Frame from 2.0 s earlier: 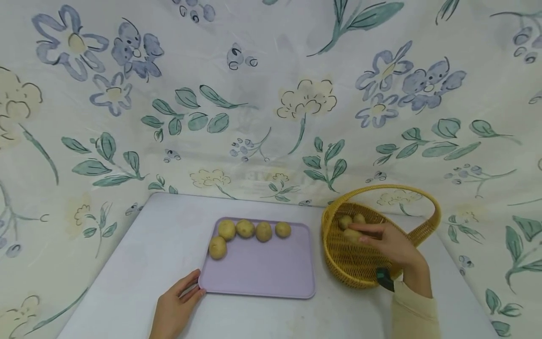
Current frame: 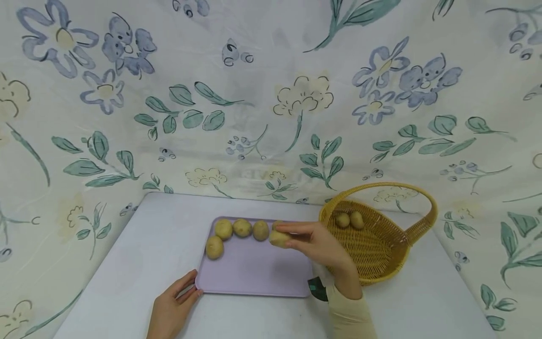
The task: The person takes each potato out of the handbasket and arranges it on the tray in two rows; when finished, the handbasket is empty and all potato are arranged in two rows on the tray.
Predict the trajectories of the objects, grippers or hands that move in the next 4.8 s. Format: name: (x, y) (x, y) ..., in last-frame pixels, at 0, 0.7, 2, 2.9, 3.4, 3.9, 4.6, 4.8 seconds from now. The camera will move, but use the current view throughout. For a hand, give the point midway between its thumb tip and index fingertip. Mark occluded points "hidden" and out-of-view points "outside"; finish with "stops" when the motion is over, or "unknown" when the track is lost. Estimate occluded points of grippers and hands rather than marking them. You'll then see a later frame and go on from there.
yellow potato: (280, 238) (249, 240) (234, 240) (233, 244) stops
right hand: (275, 237) (243, 239) (227, 240) (224, 243) (224, 245) stops

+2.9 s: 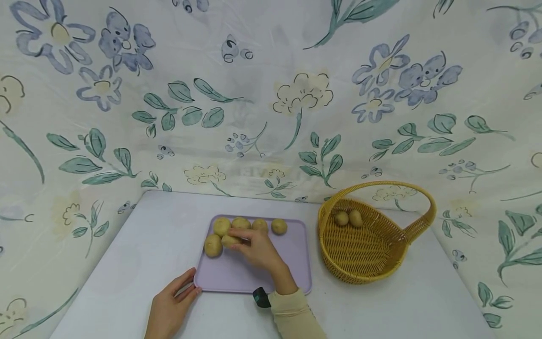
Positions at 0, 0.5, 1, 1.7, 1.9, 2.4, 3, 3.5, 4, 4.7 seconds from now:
right hand: (223, 240) (222, 242) (222, 243) (222, 245) (222, 246) (221, 245) (224, 242) (237, 244) (257, 243) (316, 237)

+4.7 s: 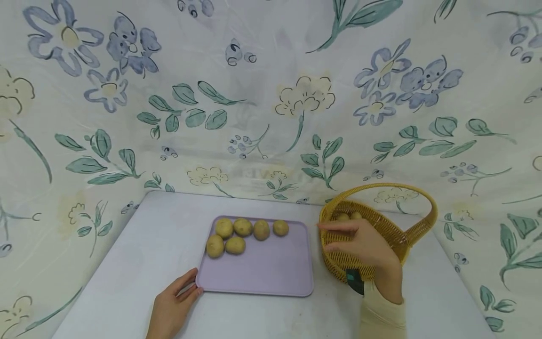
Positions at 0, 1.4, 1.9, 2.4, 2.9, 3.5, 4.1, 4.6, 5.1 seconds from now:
right hand: (318, 238) (354, 209) (355, 210) (350, 213) (348, 216) (350, 214) (351, 217) (349, 221) (346, 223)

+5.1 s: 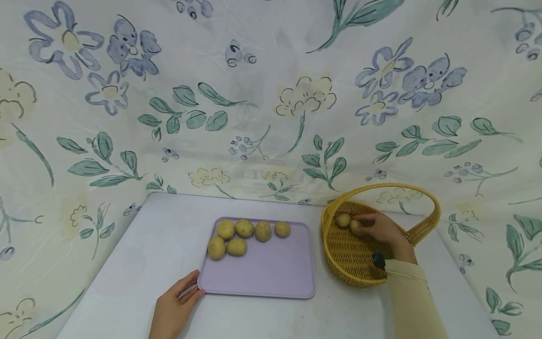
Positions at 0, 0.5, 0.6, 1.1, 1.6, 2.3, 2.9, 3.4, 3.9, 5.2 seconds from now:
yellow potato: (357, 227) (356, 229) (356, 228) (357, 226) (358, 224) (359, 233) (353, 234) (337, 235) (320, 235) (277, 237)
right hand: (349, 224) (348, 226) (348, 225) (350, 223) (353, 220) (356, 232) (350, 234) (336, 235) (318, 235) (273, 237)

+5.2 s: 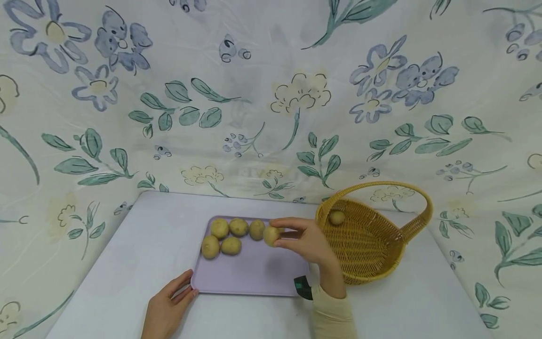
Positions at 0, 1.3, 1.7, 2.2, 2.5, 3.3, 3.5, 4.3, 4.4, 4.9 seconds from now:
yellow potato: (272, 235) (255, 237) (253, 240) (251, 243) stops
right hand: (267, 235) (246, 237) (244, 241) (242, 243) (241, 244) (240, 244) (240, 244) (239, 241) (240, 240) (252, 236)

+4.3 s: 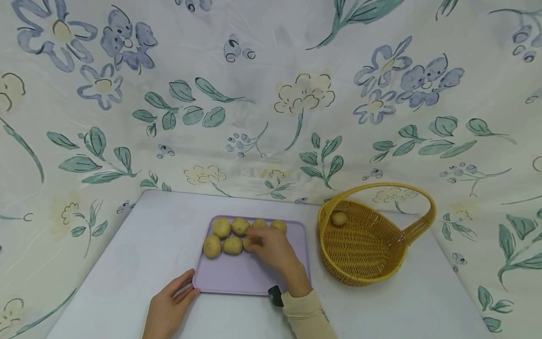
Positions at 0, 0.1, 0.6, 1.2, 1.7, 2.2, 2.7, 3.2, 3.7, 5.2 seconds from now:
right hand: (241, 241) (242, 240) (254, 236) (297, 230) (328, 224) (334, 212) (334, 210) (331, 213) stops

